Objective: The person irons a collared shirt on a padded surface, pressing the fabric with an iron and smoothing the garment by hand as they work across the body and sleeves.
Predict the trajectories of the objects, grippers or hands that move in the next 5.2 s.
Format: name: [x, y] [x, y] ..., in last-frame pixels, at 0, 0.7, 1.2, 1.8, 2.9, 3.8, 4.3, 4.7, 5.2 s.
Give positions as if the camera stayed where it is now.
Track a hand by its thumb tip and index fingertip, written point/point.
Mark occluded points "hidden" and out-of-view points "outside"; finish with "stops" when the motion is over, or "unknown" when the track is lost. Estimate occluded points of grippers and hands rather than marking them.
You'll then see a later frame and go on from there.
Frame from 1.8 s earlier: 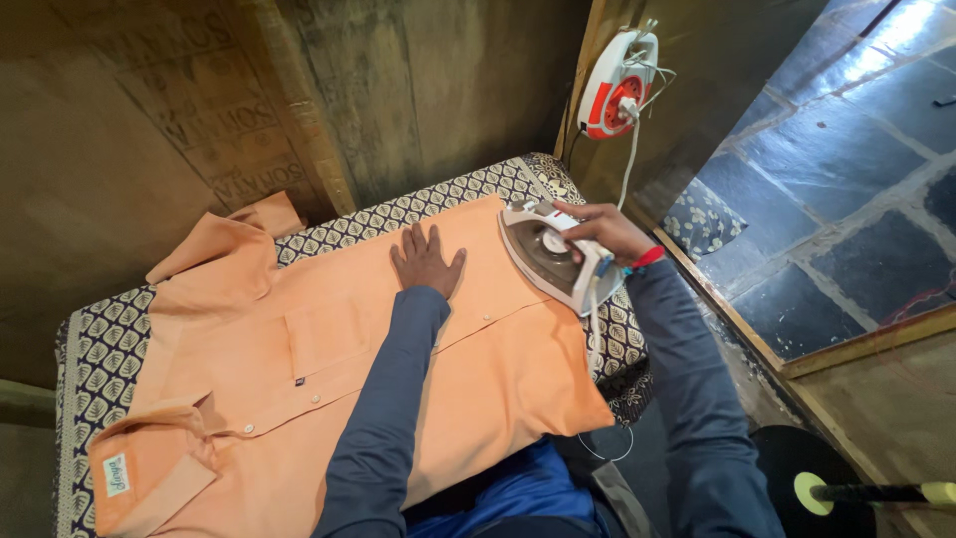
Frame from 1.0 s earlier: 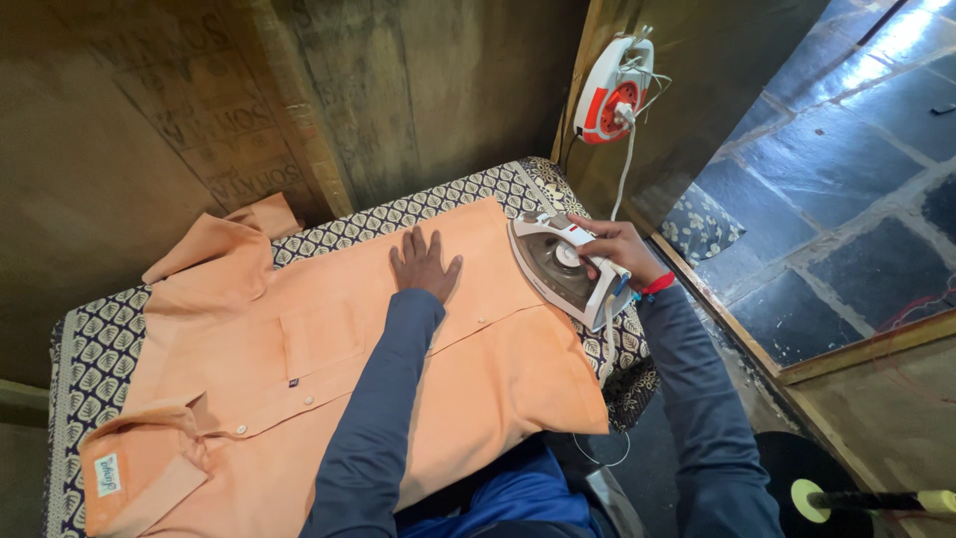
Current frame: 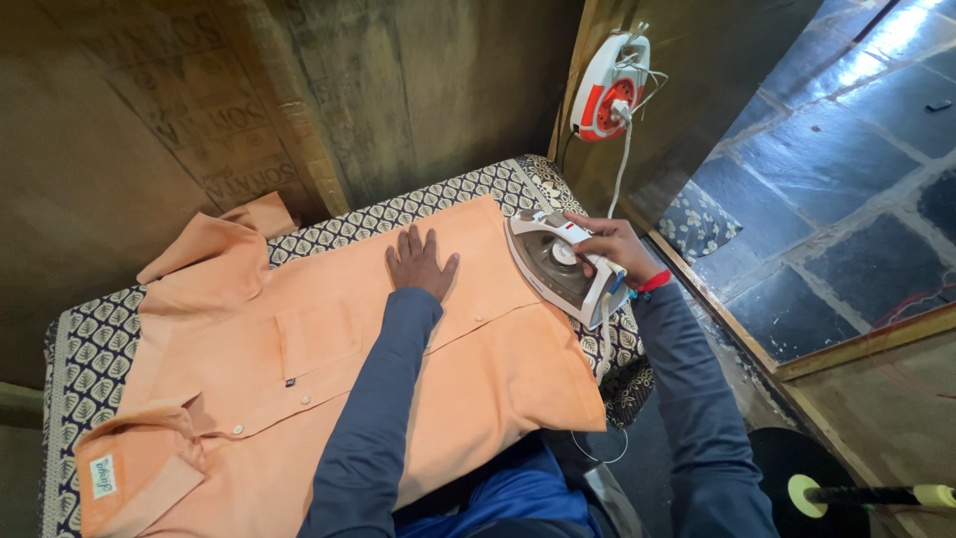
white and brown steam iron: [565, 263] [566, 263] [567, 263] [575, 260] [567, 266] [564, 281] [546, 258] [533, 243] [526, 233]
left hand: [456, 258]/[429, 231] [504, 295]/[483, 246] [524, 313]/[501, 255] [525, 293]/[495, 251] [527, 297]/[494, 251] stops
right hand: [579, 250]/[565, 219] [581, 248]/[566, 216] [582, 249]/[568, 215] [602, 261]/[594, 222] [578, 251]/[567, 220] [581, 267]/[566, 234] [558, 240]/[544, 212] [543, 224]/[530, 197] [534, 213]/[526, 185]

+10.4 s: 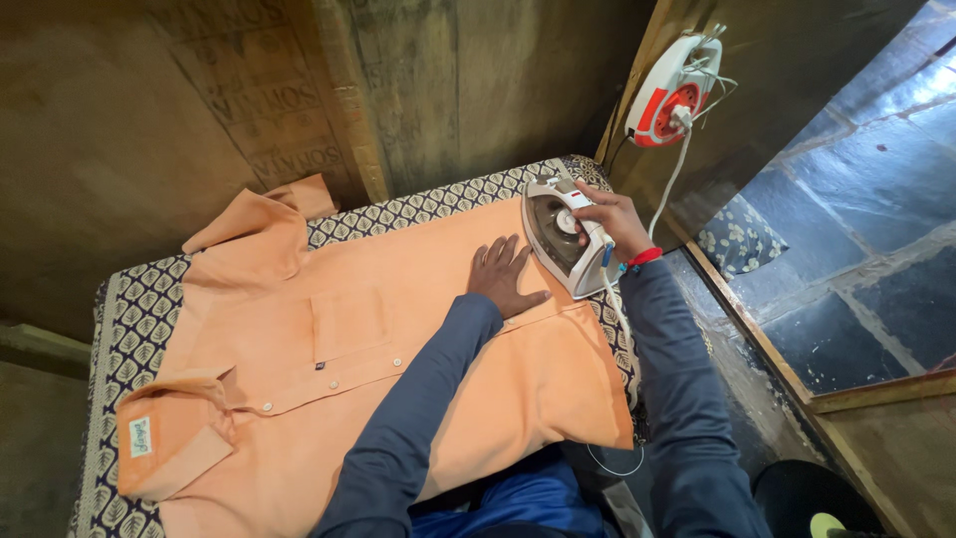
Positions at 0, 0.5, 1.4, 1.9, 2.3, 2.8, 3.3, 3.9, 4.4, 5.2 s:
white and brown steam iron: [569, 233] [590, 269] [565, 240] [596, 279] [578, 284] [566, 306] [564, 311] [539, 275] [523, 250] [535, 238]
left hand: [548, 298]/[526, 245] [535, 276]/[519, 239] [531, 274]/[513, 237] [517, 266]/[508, 235] [506, 273]/[498, 242] [491, 325]/[469, 267] [493, 325]/[470, 268] [490, 312]/[472, 267] stops
right hand: [579, 214]/[574, 182] [604, 250]/[593, 218] [572, 219]/[565, 189] [615, 260]/[596, 228] [594, 269]/[572, 238] [583, 287]/[552, 258] [579, 295]/[555, 262] [548, 255]/[536, 224] [529, 227]/[522, 197] [541, 216]/[536, 188]

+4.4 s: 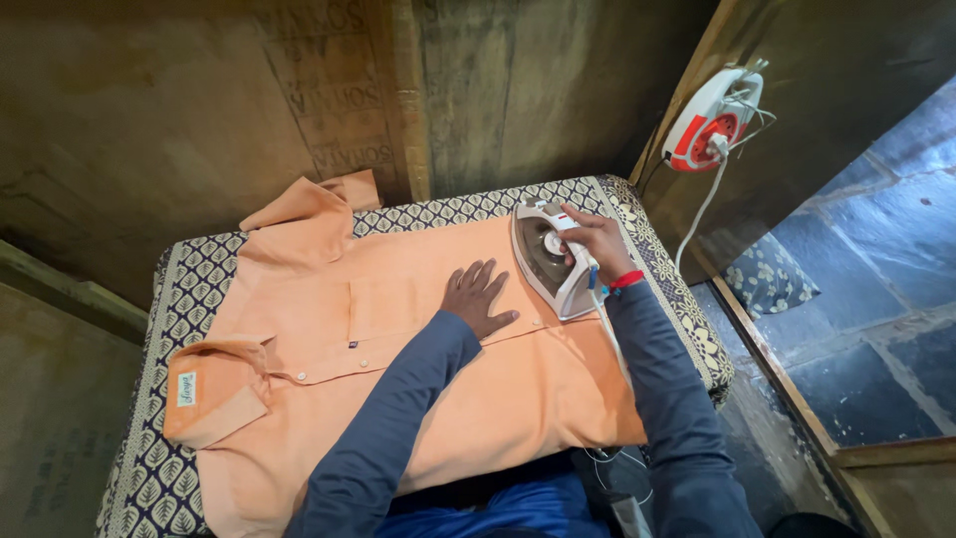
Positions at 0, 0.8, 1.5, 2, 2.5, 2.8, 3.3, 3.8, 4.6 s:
white and brown steam iron: [556, 257] [568, 247] [588, 245] [589, 267] [575, 271] [580, 297] [594, 326] [620, 310] [574, 279]
left hand: [516, 316]/[503, 273] [515, 315]/[503, 273] [514, 315]/[501, 275] [515, 315]/[502, 274] [514, 315]/[503, 274] [512, 315]/[500, 274] [511, 316]/[500, 276] [511, 315]/[500, 276] [482, 283]/[455, 250]
right hand: [564, 235]/[559, 207] [576, 226]/[572, 200] [598, 219]/[599, 198] [605, 246]/[591, 219] [584, 250]/[574, 222] [594, 280]/[578, 248] [606, 315]/[592, 279] [638, 296]/[631, 262] [592, 263]/[571, 235]

